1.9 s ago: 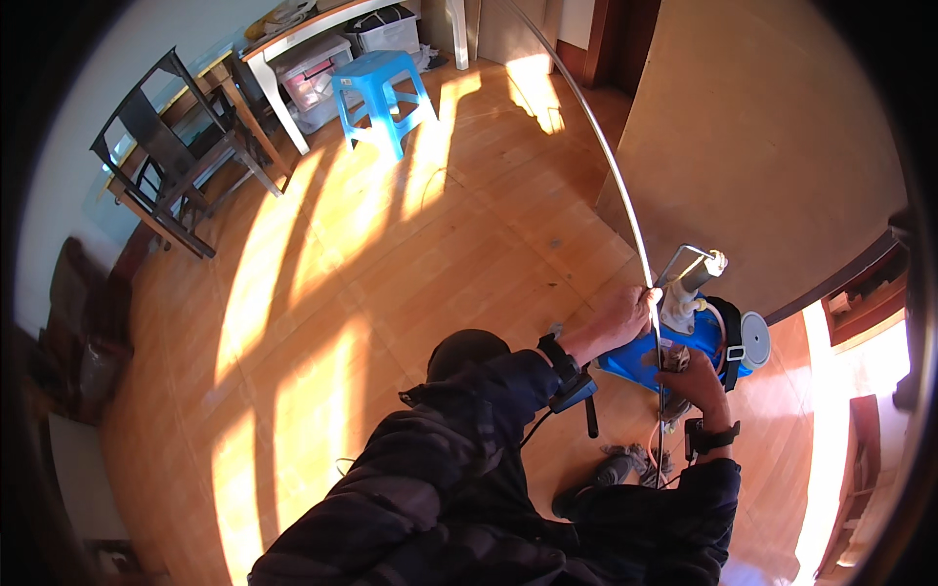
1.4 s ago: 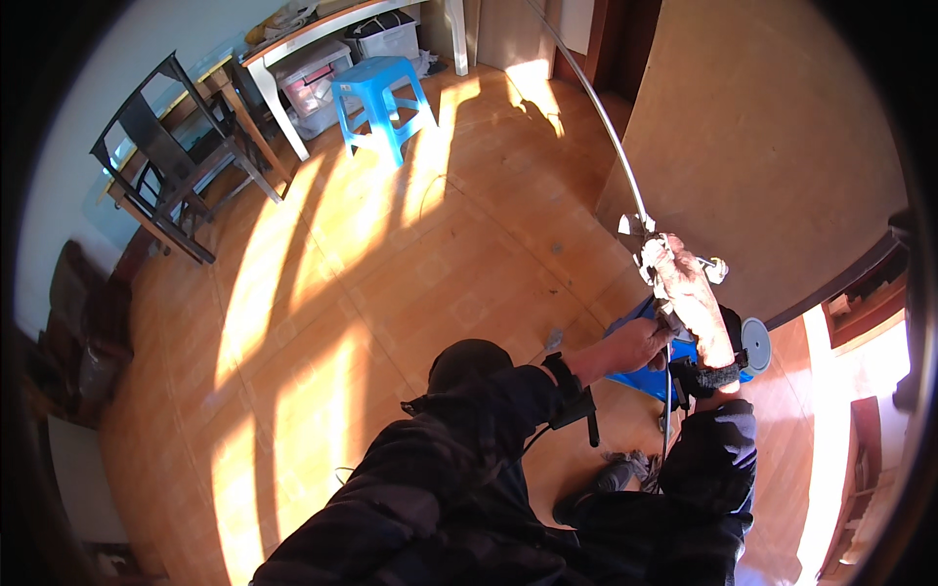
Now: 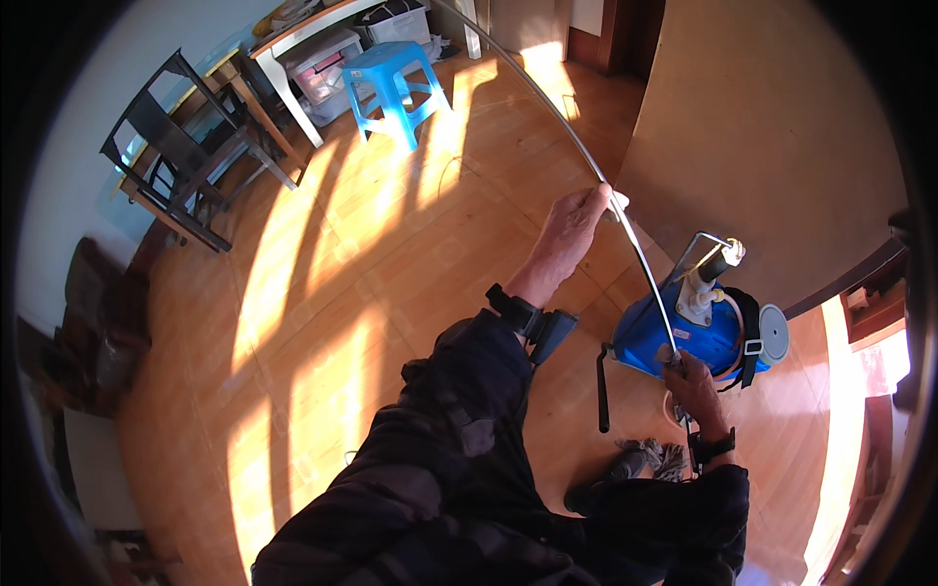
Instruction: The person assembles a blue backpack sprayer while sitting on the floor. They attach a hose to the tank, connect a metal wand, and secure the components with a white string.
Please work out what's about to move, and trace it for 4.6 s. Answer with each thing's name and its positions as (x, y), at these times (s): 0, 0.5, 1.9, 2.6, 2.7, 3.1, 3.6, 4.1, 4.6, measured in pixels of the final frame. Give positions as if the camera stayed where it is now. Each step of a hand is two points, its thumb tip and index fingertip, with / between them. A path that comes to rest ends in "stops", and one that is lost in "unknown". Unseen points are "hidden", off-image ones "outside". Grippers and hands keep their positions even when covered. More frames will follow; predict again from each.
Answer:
metal spray wand with yellow handle: (627, 230) (640, 244) (535, 251) (649, 271) (662, 278) (652, 281) (686, 285) (698, 262) (684, 253)
gray wiping rag: (670, 357) (670, 377) (744, 458) (707, 463) stops
left hand: (603, 185)/(618, 205) (626, 192)/(636, 208) (517, 143)/(526, 157) (659, 224)/(664, 237) (672, 243)/(673, 248) (689, 274)/(694, 274) (713, 289)/(731, 286) (706, 255)/(703, 245) (692, 246)/(695, 231)
right hand: (665, 371)/(668, 364) (670, 398)/(667, 377) (741, 447)/(748, 442) (615, 449)/(607, 414) (600, 457)/(591, 422) (592, 417)/(593, 413) (648, 340)/(651, 335) (740, 316)/(735, 310) (794, 363)/(786, 355)

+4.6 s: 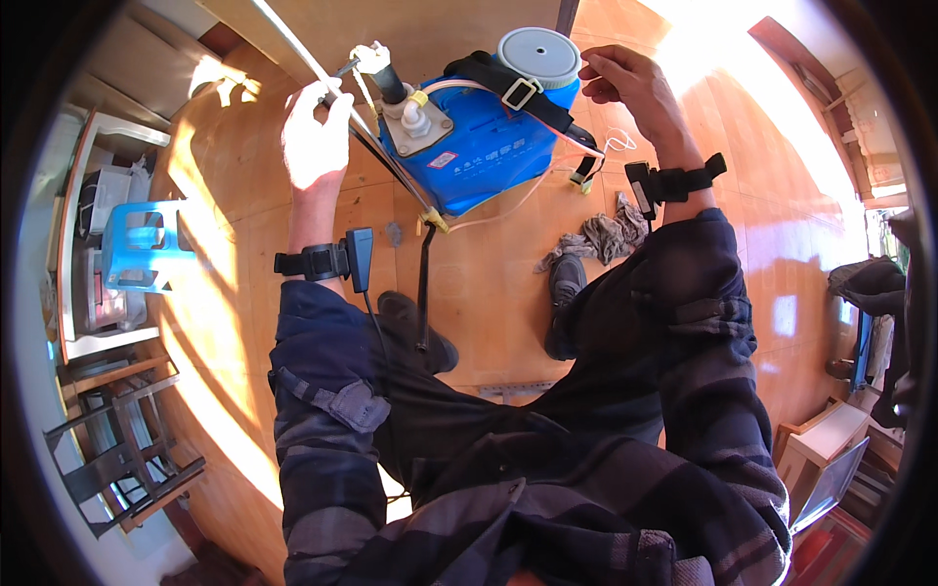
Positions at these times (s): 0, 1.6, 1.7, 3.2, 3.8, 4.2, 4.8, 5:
metal spray wand with yellow handle: (349, 111) (332, 94) (332, 92) (321, 117) (322, 123) (325, 125) (333, 120) (329, 112)
left hand: (347, 98)/(336, 85) (317, 62)/(310, 41) (319, 61)/(313, 38) (331, 108)/(338, 108) (327, 103)/(335, 109) (327, 107)/(340, 111) (337, 101)/(350, 95) (338, 104)/(351, 96)
right hand: (594, 55)/(579, 56) (411, 158)/(396, 131) (401, 156)/(387, 127) (451, 78)/(439, 83) (647, 80)/(640, 82) (595, 83)/(595, 91) (427, 177)/(404, 160) (381, 153)/(365, 127)

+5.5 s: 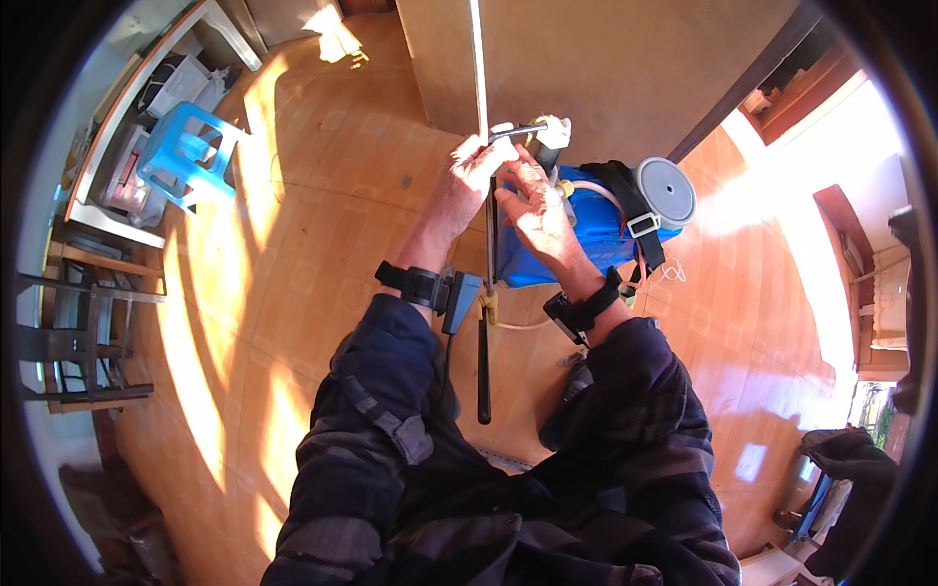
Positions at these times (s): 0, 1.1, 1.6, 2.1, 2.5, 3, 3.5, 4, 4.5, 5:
left hand: (492, 160)/(508, 145) (496, 151)/(510, 137) (497, 160)/(505, 143) (496, 156)/(496, 153) (487, 147)/(495, 148) (493, 147)/(488, 157) (504, 151)/(503, 142) (510, 148)/(504, 145) (489, 142)/(486, 140) (483, 145)/(484, 135)
right hand: (497, 190)/(502, 151) (485, 194)/(496, 149) (492, 187)/(487, 154) (488, 199)/(502, 171) (462, 223)/(469, 196) (492, 203)/(485, 210) (532, 147)/(519, 153) (519, 167)/(519, 160) (498, 156)/(506, 136) (496, 151)/(496, 139)

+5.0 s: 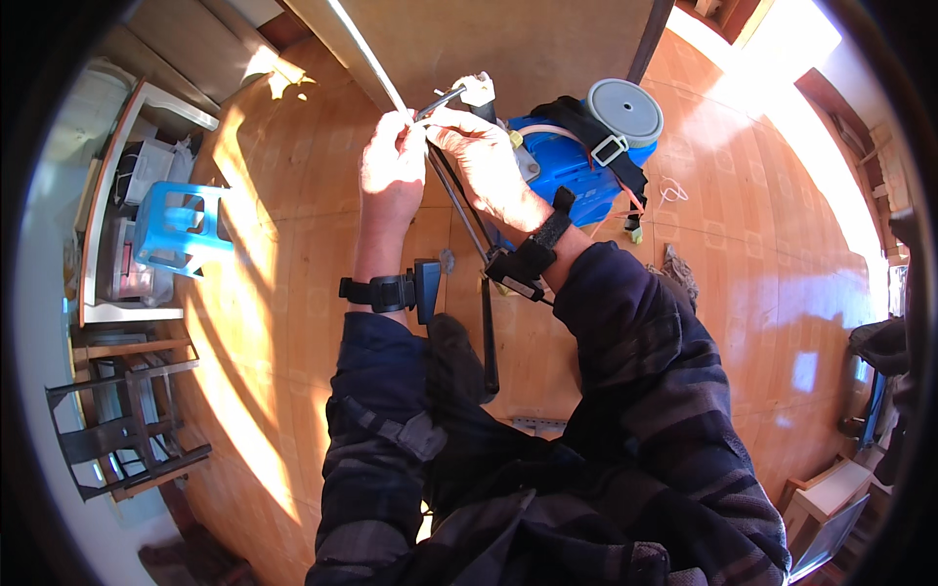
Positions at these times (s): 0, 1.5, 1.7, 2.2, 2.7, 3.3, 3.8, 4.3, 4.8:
metal spray wand with yellow handle: (413, 127) (419, 135) (418, 134) (418, 132) (410, 133) (416, 152) (413, 152) (419, 155) (433, 153)
left hand: (417, 128)/(416, 117) (421, 128)/(415, 122) (421, 124)/(419, 119) (418, 122)/(425, 119) (407, 121)/(415, 123) (424, 143)/(416, 138) (426, 145)/(433, 156) (430, 148)/(432, 161) (440, 143)/(440, 153)
right hand: (433, 128)/(429, 117) (434, 128)/(437, 122) (436, 131)/(440, 135) (421, 147)/(420, 158) (418, 166)/(423, 178) (609, 256)/(615, 260) (638, 215)/(639, 213) (655, 200)/(651, 195) (721, 152)/(711, 141)

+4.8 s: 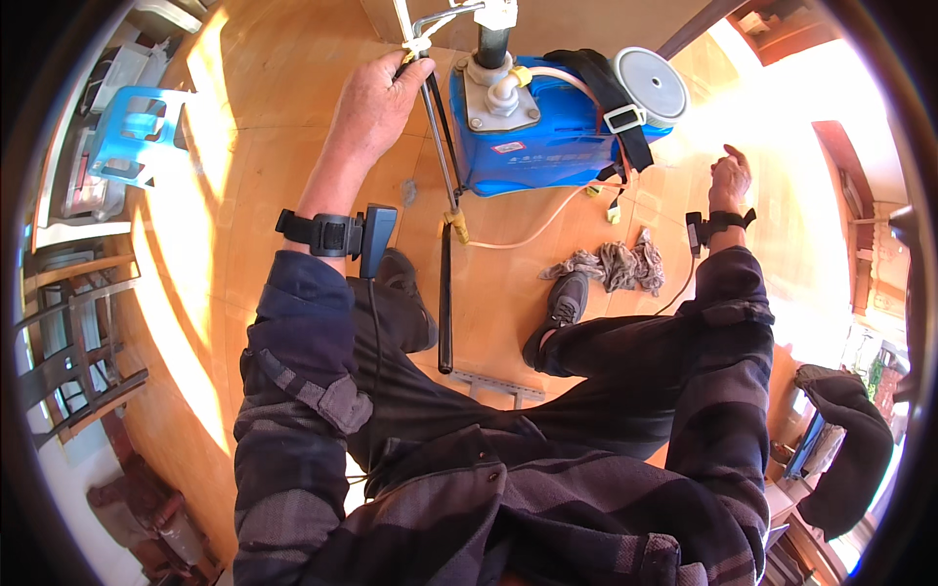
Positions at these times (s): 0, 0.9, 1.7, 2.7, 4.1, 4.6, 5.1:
metal spray wand with yellow handle: (419, 73) (424, 71) (419, 58) (405, 39) (410, 47) stops
white string: (668, 182) (572, 129) (367, 199) (468, 37) (480, 68) (471, 99) (608, 58)
black pump lever: (446, 296) (446, 296) (412, 197) (402, 153) (392, 113) (395, 119) (391, 124)
left hand: (431, 62)/(427, 74) (447, 52)/(451, 50) (420, 47)/(422, 19) (439, 34)/(452, 38) (419, 124)/(419, 89) (435, 113)/(430, 79) (411, 141)/(388, 126)
right hand: (729, 159)/(721, 144) (576, 335)/(566, 243) (420, 226)/(415, 189) (592, 21)/(581, 9) (431, 110)/(427, 88) (473, 102)/(455, 78) (763, 150)/(732, 104)

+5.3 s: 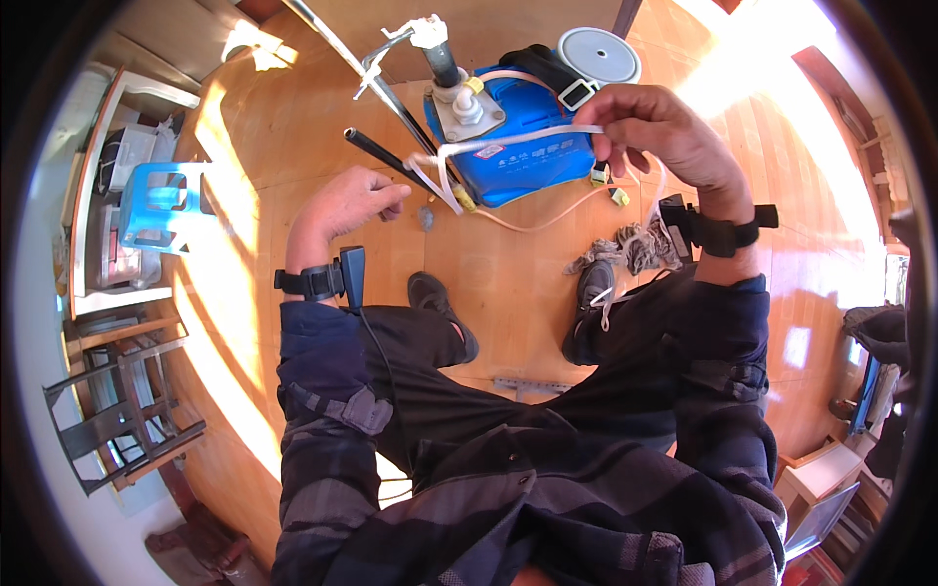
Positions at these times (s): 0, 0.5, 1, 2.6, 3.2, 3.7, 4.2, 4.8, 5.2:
white string: (506, 141) (460, 203) (508, 208) (509, 177) (501, 171) (499, 173) (494, 173) (576, 135) (541, 141)
left hand: (414, 191)/(398, 208) (475, 161)/(487, 175) (453, 179)/(477, 193) (494, 187)/(487, 189) (499, 208)/(490, 205) (483, 152)/(485, 146) (473, 148)/(474, 153) (471, 181)/(462, 182) (493, 145)/(489, 142)
right hand: (613, 129)/(581, 122) (496, 246)/(479, 243) (501, 191)/(482, 175) (514, 153)/(518, 157) (506, 137)/(500, 134) (502, 154)/(496, 158) (507, 152)/(506, 157) (800, 60)/(773, 44) (620, 46)/(611, 59)

